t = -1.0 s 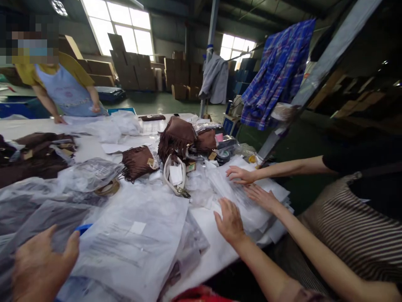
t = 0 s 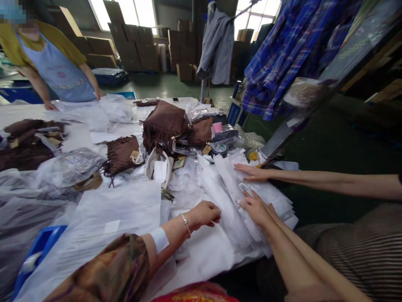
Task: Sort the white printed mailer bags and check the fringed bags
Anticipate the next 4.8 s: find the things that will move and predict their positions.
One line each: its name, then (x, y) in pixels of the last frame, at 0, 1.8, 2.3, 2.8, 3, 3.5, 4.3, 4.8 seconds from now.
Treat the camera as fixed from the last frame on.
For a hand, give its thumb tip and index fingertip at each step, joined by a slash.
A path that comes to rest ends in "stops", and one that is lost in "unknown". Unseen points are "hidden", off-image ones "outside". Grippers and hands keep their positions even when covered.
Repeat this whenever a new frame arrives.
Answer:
bunch of white printed mailer bags: (236, 197) (210, 204) (223, 187) (243, 196) (246, 196) (246, 193) (266, 177) (252, 190)
left hand: (222, 214)/(221, 218) (192, 189)/(190, 188) (201, 172)/(200, 169) (227, 193)/(224, 190) (226, 192)/(224, 191) (223, 188)/(221, 190) (220, 190)/(217, 192) (236, 183)/(233, 181)
right hand: (241, 201)/(241, 200) (226, 209)/(224, 198) (255, 197)/(253, 193) (276, 187)/(279, 178) (236, 202)/(236, 191) (237, 200)/(235, 199) (277, 175)/(274, 173) (256, 188)/(255, 181)

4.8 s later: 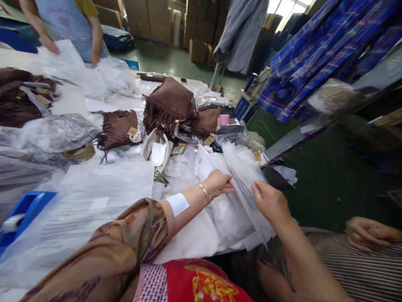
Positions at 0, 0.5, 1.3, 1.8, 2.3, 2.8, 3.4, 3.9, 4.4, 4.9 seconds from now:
bunch of white printed mailer bags: (248, 189) (264, 185) (255, 187) (250, 189) (263, 180) (269, 181) (279, 174) (265, 174) (240, 181) (270, 184)
left hand: (234, 179)/(232, 177) (222, 177)/(222, 177) (210, 179)/(206, 180) (230, 170)/(225, 170) (237, 179)/(232, 178) (227, 196)/(228, 191) (229, 188)/(227, 177) (220, 189)/(220, 185) (245, 192)/(243, 189) (246, 213)/(247, 216)
right hand: (254, 188)/(254, 181) (275, 185)/(275, 185) (265, 186)/(264, 188) (259, 186)/(259, 189) (276, 181)/(277, 186) (284, 182)/(284, 185) (304, 181)/(303, 183) (287, 184)/(285, 183) (237, 200)/(242, 187) (282, 193)/(284, 194)

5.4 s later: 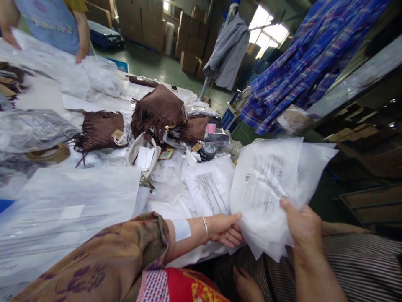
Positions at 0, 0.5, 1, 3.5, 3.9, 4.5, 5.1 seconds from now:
bunch of white printed mailer bags: (271, 189) (269, 192) (231, 190) (248, 178) (236, 183) (223, 195) (224, 192)
left hand: (240, 215)/(239, 233) (201, 198)/(196, 194) (204, 195)/(203, 195) (201, 195)/(198, 193) (200, 195)/(198, 193) (204, 200)/(202, 197) (203, 197)/(203, 194)
right hand: (282, 201)/(286, 203) (281, 207)/(284, 207) (232, 199)/(229, 197) (262, 189)/(261, 188) (248, 194)/(246, 196) (213, 203)/(207, 202) (221, 214)/(219, 205)

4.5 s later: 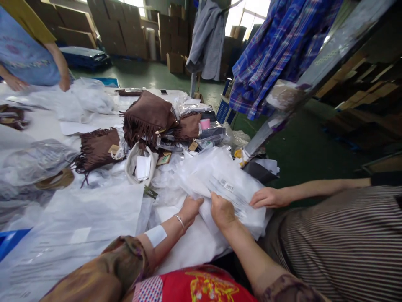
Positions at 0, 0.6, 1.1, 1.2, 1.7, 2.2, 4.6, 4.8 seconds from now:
bunch of white printed mailer bags: (226, 189) (225, 186) (217, 187) (215, 187) (213, 184) (219, 188) (306, 179) (293, 188)
right hand: (216, 199)/(212, 199) (224, 209)/(221, 201) (211, 205)/(213, 191) (212, 202)/(212, 189) (209, 205)/(209, 181) (218, 197)/(214, 192) (316, 193)/(354, 183) (249, 211)/(256, 191)

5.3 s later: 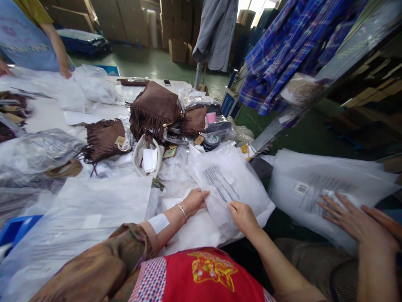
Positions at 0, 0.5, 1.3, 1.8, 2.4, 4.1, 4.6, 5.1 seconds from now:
white printed mailer bag: (227, 186) (232, 180) (249, 172) (233, 177) (224, 179) (212, 182) stops
left hand: (211, 193)/(211, 192) (212, 195)/(211, 193) (208, 194)/(205, 194) (208, 193)/(203, 194) (207, 191)/(207, 190) (219, 185)/(210, 186) (179, 231)/(183, 222) (125, 241)/(113, 223)
right hand: (230, 205)/(229, 211) (259, 184)/(256, 186) (274, 174)/(272, 175) (231, 201)/(223, 199) (222, 214)/(214, 212) unknown

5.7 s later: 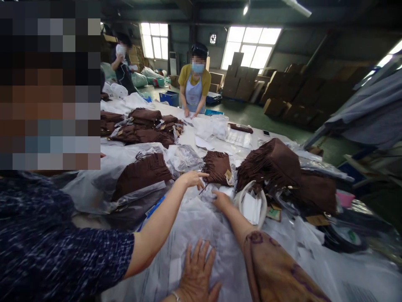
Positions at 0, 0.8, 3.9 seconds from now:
left hand: (215, 286)/(216, 251) (215, 289)/(217, 253) (154, 245)/(150, 226)
right hand: (214, 201)/(212, 194) (216, 202)/(213, 201) (211, 285)/(222, 270)

